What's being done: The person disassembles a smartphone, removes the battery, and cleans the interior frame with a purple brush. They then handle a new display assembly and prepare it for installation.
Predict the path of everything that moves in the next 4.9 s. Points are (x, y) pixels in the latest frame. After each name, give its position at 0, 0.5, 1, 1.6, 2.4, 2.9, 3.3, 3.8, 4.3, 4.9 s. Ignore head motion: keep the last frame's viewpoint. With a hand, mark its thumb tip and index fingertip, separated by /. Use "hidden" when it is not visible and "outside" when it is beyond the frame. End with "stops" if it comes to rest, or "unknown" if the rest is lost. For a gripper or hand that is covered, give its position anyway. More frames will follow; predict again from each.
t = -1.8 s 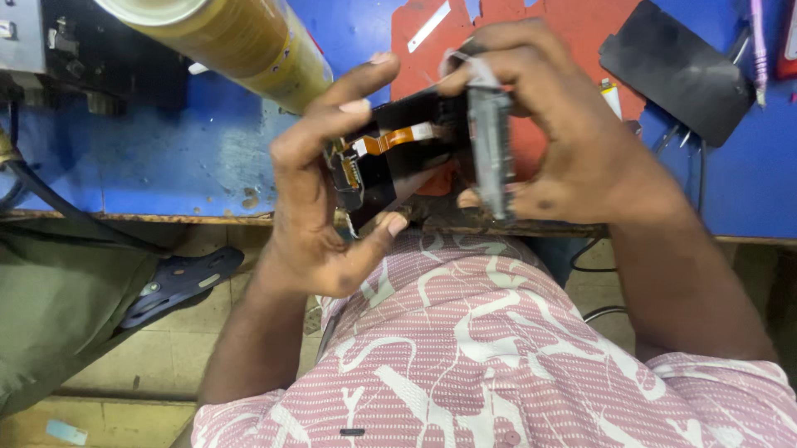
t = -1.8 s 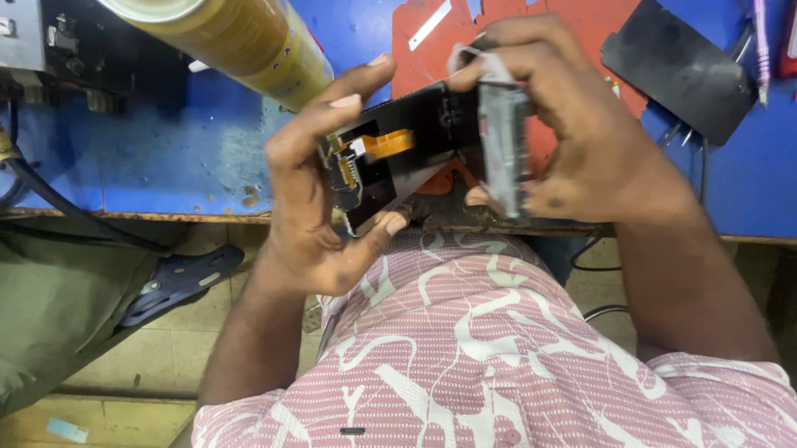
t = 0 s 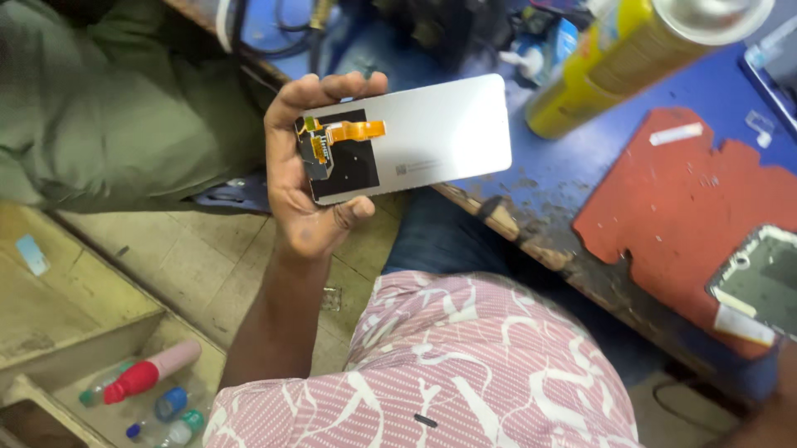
phone display panel with orange flex cable: (405, 137) (111, 1) hidden hidden hidden hidden hidden hidden hidden hidden
smartphone chassis: hidden (769, 296) outside outside (684, 260) (634, 256) (582, 242) (551, 233) (556, 232) (597, 251)
white battery with yellow edges: (745, 325) (745, 325) (745, 325) (745, 325) (745, 325) (745, 318) outside outside stops
left hand: (371, 210)/(314, 79) (132, 9)/outside (172, 47)/(68, 12) (708, 350)/(728, 221) (692, 288)/(655, 160) (616, 282)/(601, 164) (556, 270)/(559, 139) (518, 257)/(532, 124) (525, 253)/(528, 131) (567, 267)/(571, 155)

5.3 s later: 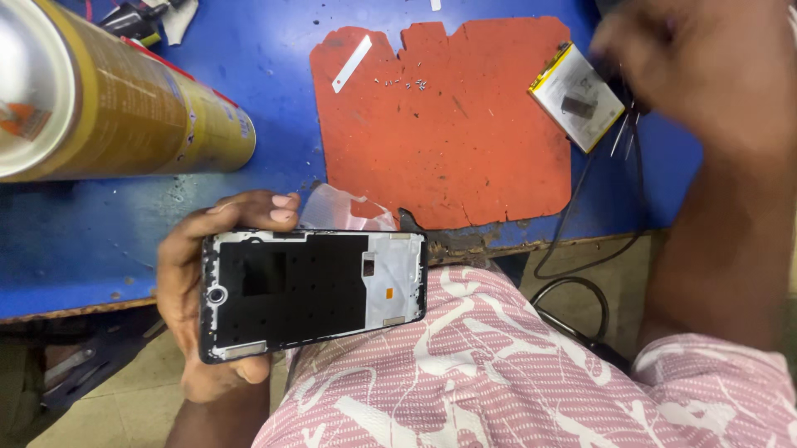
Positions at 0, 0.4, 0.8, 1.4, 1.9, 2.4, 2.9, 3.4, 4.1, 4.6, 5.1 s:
smartphone chassis: (316, 292) (330, 274) (256, 325) (370, 227) (419, 137) (427, 121) (423, 132) (476, 169) (438, 181) (438, 181) (436, 188)
left hand: (263, 364)/(227, 212) (297, 356)/(232, 213) (203, 426)/(133, 273) (312, 319)/(266, 164) (341, 205)/(301, 104) (377, 186)/(365, 177) (375, 164)/(355, 144) (299, 175)/(275, 157) (277, 192)/(292, 191) (309, 211)/(291, 184) (376, 253)/(337, 150)
right hand: (595, 59)/(611, 50) (539, 78)/(547, 51) (473, 176)/(467, 142) (447, 288)/(457, 197) (523, 161)/(438, 175) (519, 129)/(426, 147) (517, 169)/(424, 158) (528, 237)/(478, 167) (409, 68)/(395, 53) unknown

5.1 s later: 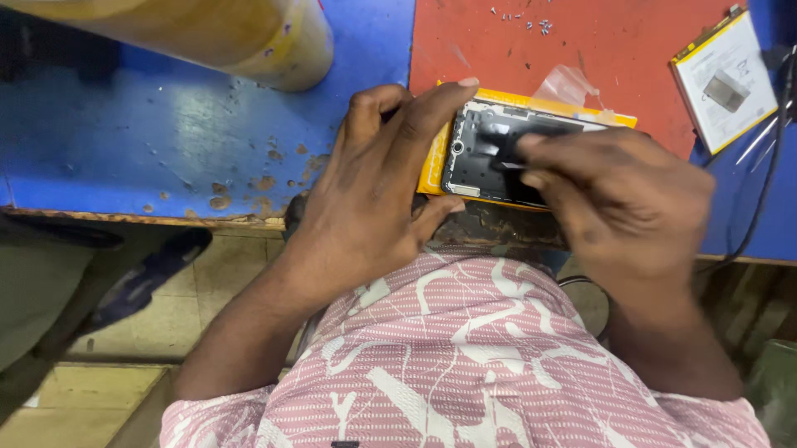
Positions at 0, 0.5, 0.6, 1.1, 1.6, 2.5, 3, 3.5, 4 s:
smartphone chassis: (538, 156) (549, 158) (547, 157) (552, 158) (552, 155) (544, 155) (552, 162) (556, 146) (545, 140)
yellow display box: (523, 147) (528, 147) (526, 145) (538, 141) (538, 139) (533, 137) (538, 144) (527, 144) (527, 125)
small metal scraper blade: (512, 163) (473, 142) (472, 141) (481, 129) (484, 114) (476, 120) (476, 135) (478, 124) (457, 131)
left hand: (454, 214)/(462, 84) (454, 210)/(455, 87) (455, 211)/(458, 84) (463, 211)/(468, 82) (463, 204)/(462, 79) (457, 202)/(458, 72) (455, 208)/(456, 85) (452, 188)/(465, 39) (442, 185)/(445, 38)
right hand: (541, 169)/(546, 144) (488, 147)/(493, 128) (488, 151)/(493, 128) (497, 138)/(502, 118) (495, 117)/(509, 106) (486, 122)/(489, 109) (497, 136)/(497, 126) (495, 126)/(500, 105) (472, 137)/(469, 121)

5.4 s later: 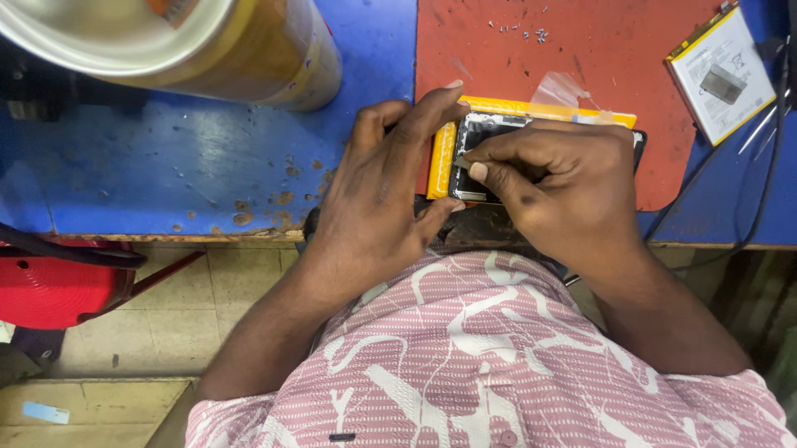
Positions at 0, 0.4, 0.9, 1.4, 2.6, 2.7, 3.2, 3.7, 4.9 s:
small metal scraper blade: (462, 162) (460, 164) (472, 125) (469, 117) (466, 133) (465, 137) (465, 147) (460, 158) (462, 157)
right hand: (477, 163)/(473, 155) (478, 168)/(469, 153) (484, 133)/(492, 126) (481, 127)/(488, 114) (477, 143)/(487, 134) (477, 144)/(485, 134) (480, 152)/(482, 136) (474, 169)/(476, 152) (478, 166)/(479, 149)

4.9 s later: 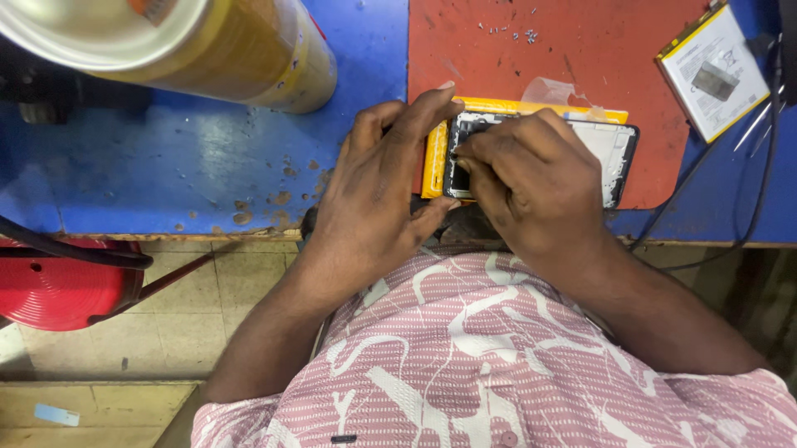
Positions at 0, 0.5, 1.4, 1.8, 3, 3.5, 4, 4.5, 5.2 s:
smartphone chassis: (539, 159) (540, 161) (524, 156) (524, 157) (559, 131) (562, 143) stops
yellow display box: (523, 151) (520, 149) (507, 147) (509, 148) (543, 141) (546, 150) stops
small metal scraper blade: (455, 157) (451, 176) (441, 193) (443, 189) (538, 102) (582, 50) (582, 49) (563, 78) (536, 117)
left hand: (444, 208)/(442, 92) (443, 204)/(435, 82) (437, 207)/(429, 88) (439, 207)/(432, 86) (510, 242)/(498, 170) (496, 238)/(513, 153) (491, 235)/(514, 145) (492, 233)/(507, 141) (492, 233)/(506, 138)
right hand: (471, 165)/(470, 148) (460, 185)/(461, 165) (452, 205)/(446, 181) (471, 199)/(457, 178) (550, 108)/(561, 100) (595, 64)/(602, 58) (595, 62)/(598, 52) (573, 89)/(583, 82) (541, 126)/(555, 119)

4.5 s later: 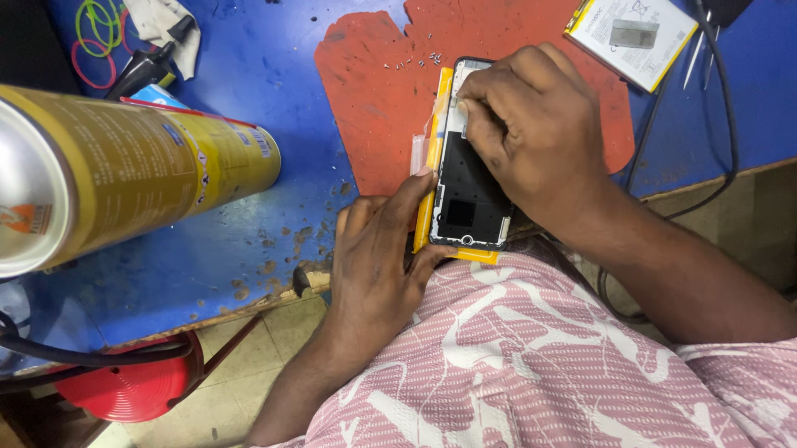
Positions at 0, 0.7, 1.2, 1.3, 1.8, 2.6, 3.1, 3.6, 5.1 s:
smartphone chassis: (482, 152) (483, 154) (478, 155) (479, 155) (475, 156) (473, 148) (473, 147) (467, 150) (465, 152)
yellow display box: (470, 165) (470, 165) (465, 165) (464, 165) (461, 165) (458, 158) (459, 156) (454, 159) (452, 160)
small metal scraper blade: (458, 102) (448, 143) (440, 178) (440, 180) (436, 194) (431, 211) (432, 215) (427, 219) (427, 221)
left hand: (451, 255)/(424, 175) (451, 255)/(421, 174) (447, 250)/(412, 171) (449, 251)/(409, 170) (444, 251)/(401, 166) (445, 250)/(401, 164) (445, 248)/(407, 165) stops
right hand: (473, 108)/(477, 101) (459, 148)/(465, 141) (451, 186)/(452, 166) (450, 191)/(450, 168) (449, 201)/(447, 182) (445, 218)/(439, 197) (445, 217)/(441, 201) (443, 227)/(437, 209) (440, 226)/(435, 212)

